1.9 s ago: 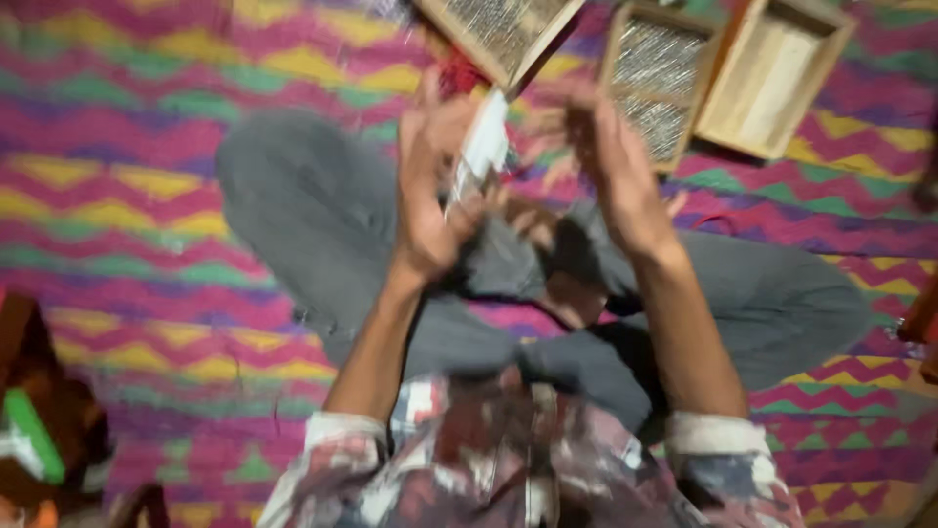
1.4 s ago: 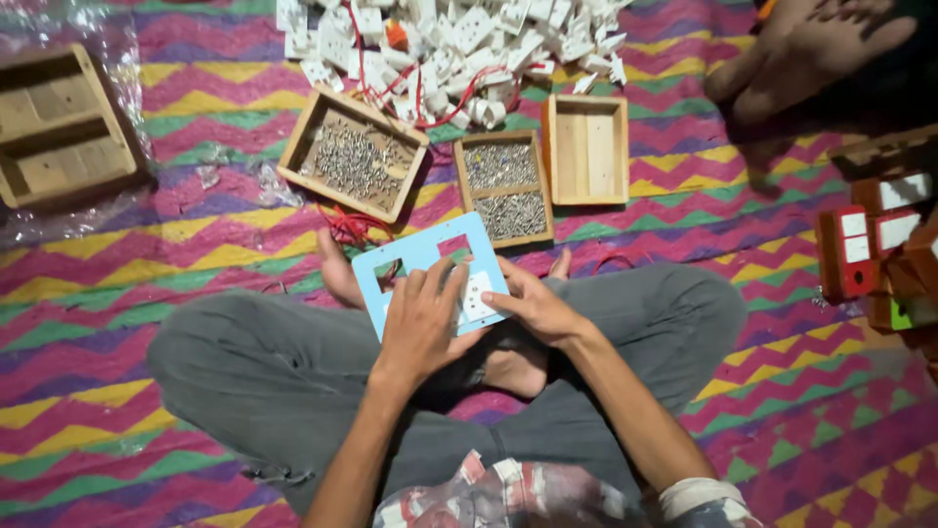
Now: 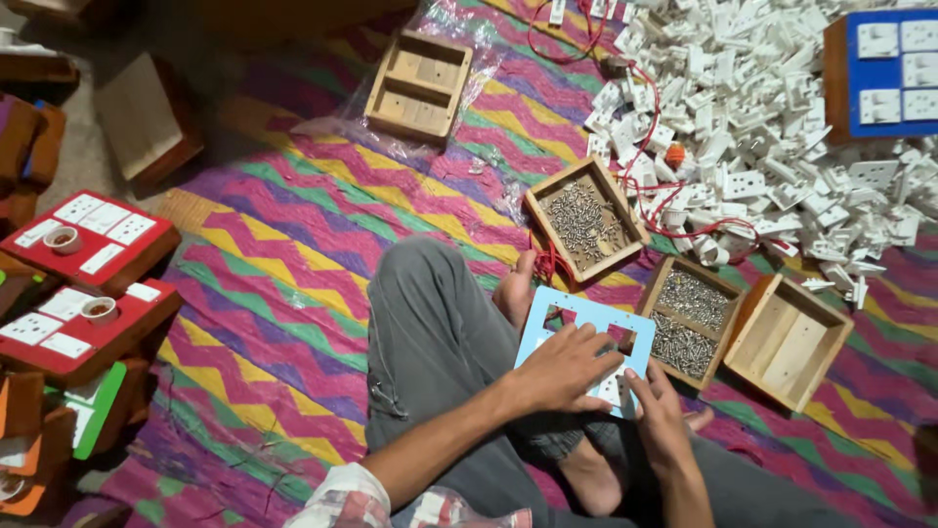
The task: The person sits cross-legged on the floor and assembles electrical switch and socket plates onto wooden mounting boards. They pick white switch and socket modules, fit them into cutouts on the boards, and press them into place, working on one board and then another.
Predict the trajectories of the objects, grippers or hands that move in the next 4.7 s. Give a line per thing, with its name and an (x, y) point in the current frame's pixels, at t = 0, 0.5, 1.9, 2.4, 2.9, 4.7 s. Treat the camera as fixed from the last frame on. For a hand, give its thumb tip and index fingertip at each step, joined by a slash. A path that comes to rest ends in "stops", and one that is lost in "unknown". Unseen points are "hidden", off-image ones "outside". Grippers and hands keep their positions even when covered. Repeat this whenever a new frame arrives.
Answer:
right hand: (633, 375)/(629, 351) (866, 450)/(833, 385) (693, 355)/(699, 355) (688, 371)/(694, 369) (678, 367)/(689, 363) (684, 380)/(690, 371)

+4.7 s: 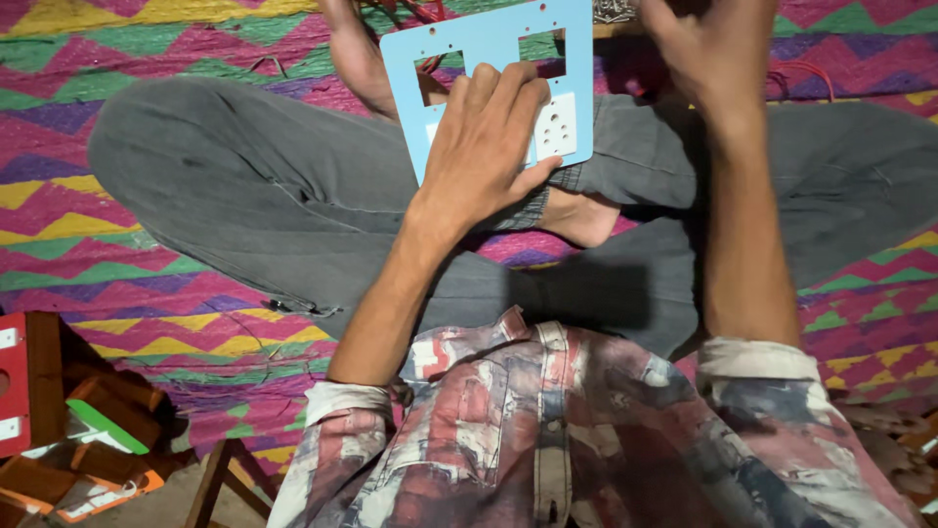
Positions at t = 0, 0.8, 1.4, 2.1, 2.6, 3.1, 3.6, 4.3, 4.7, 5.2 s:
blue and cream switchboard plate with white sockets: (491, 91) (493, 92) (491, 94) (331, 55) (421, 57) (420, 70) (432, 66) stops
left hand: (552, 162)/(541, 90) (555, 164)/(545, 87) (534, 183)/(559, 101) (214, 71)/outside (321, 43)/outside (320, 46)/outside (333, 48)/outside (330, 51)/outside (335, 55)/outside (329, 45)/outside
right hand: (651, 21)/outside (562, 113)/(576, 104) outside/(678, 1) outside outside outside outside outside outside outside

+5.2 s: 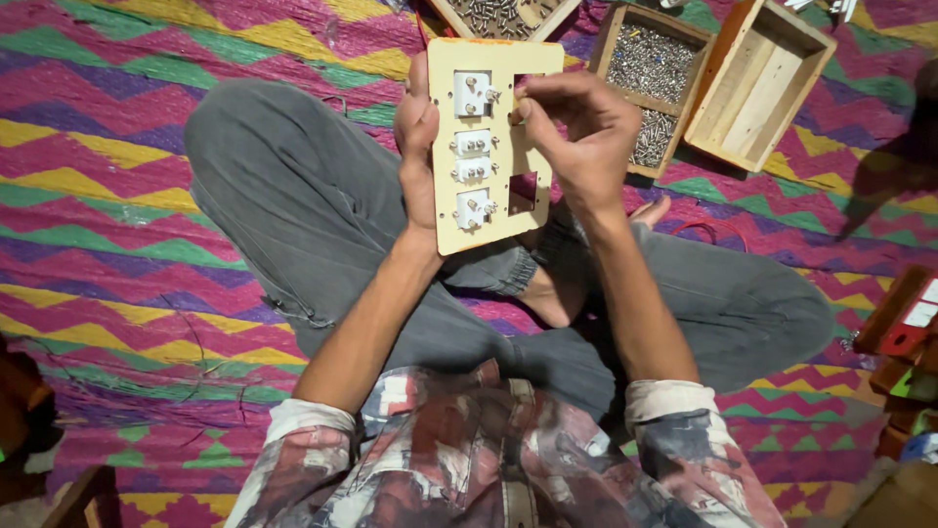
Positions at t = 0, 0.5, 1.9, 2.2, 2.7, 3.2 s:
left hand: (431, 109)/(457, 61) (432, 117)/(470, 74) (408, 110)/(449, 61) (406, 110)/(450, 56) (412, 118)/(450, 61) (399, 107)/(470, 71)
right hand: (527, 103)/(535, 84) (505, 108)/(507, 89) (480, 136)/(512, 111) (479, 137)/(510, 112) (485, 144)/(513, 108) (573, 154)/(609, 111)

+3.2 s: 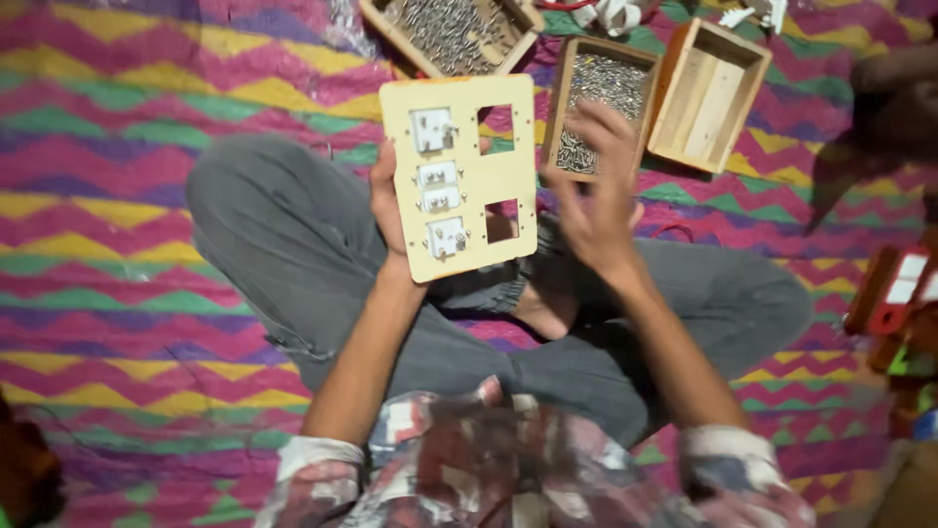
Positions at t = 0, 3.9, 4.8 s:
blue and cream switchboard plate with white sockets: (462, 176) (476, 230) (521, 196)
left hand: (383, 146)/(444, 109) (429, 179)/(479, 186) (532, 194)/(510, 138)
right hand: (547, 173)/(575, 132) (524, 255)/(536, 237) (564, 213)/(553, 186)

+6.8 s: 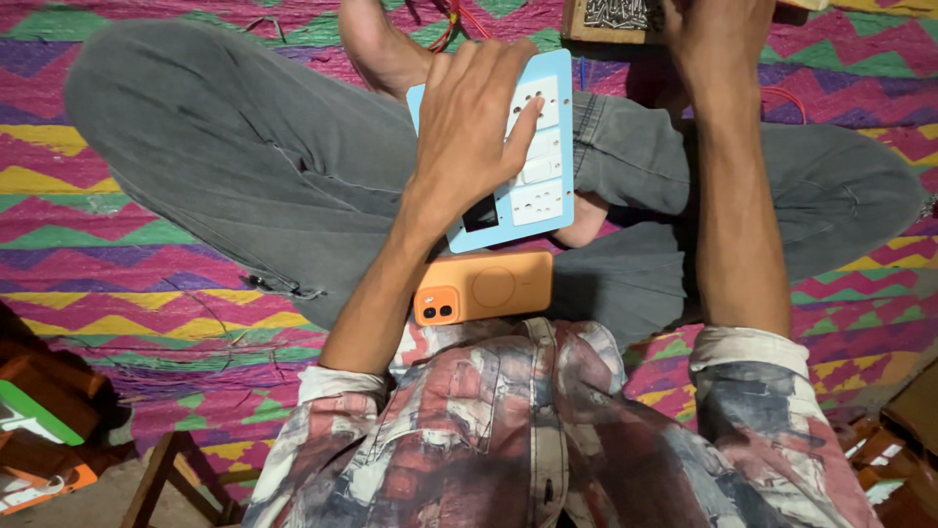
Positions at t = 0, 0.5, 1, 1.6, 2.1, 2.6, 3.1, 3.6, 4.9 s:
blue and cream switchboard plate with white sockets: (492, 151) (493, 149) (491, 149) (490, 148) (491, 148) (486, 131) (485, 136) stops
left hand: (541, 100)/(530, 46) (538, 99)/(529, 44) (538, 99)/(528, 42) (534, 96)/(523, 39) (535, 97)/(524, 40) (511, 75)/(491, 24) (517, 80)/(502, 30) stops

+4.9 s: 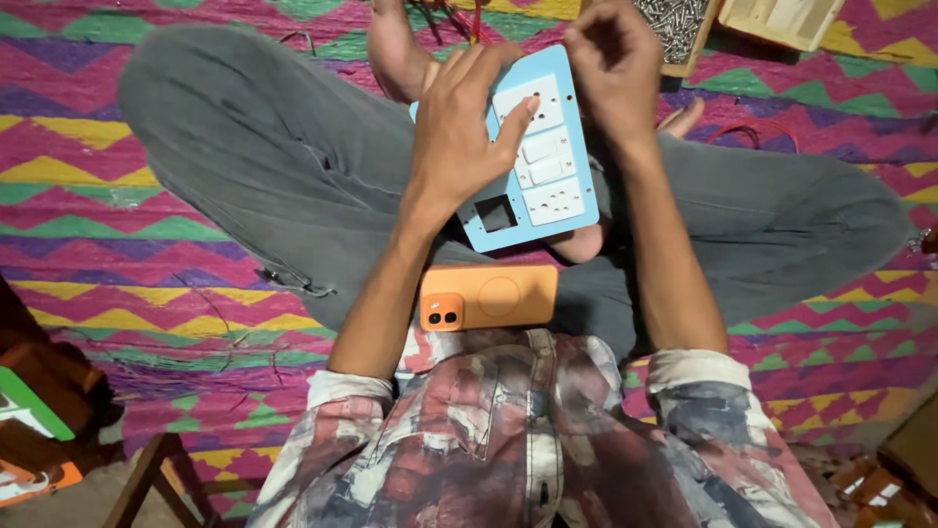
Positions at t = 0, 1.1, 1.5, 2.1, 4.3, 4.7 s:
blue and cream switchboard plate with white sockets: (506, 148) (504, 150) (503, 150) (504, 147) (507, 121) (481, 111)
left hand: (533, 102)/(516, 53) (541, 105)/(525, 59) (541, 105)/(526, 55) (554, 230)/(551, 89) (458, 189)/(507, 71) (556, 193)/(580, 109)
right hand: (569, 33)/(579, 28) (558, 109)/(576, 104) (560, 105)/(584, 94) (564, 107)/(585, 91) unknown

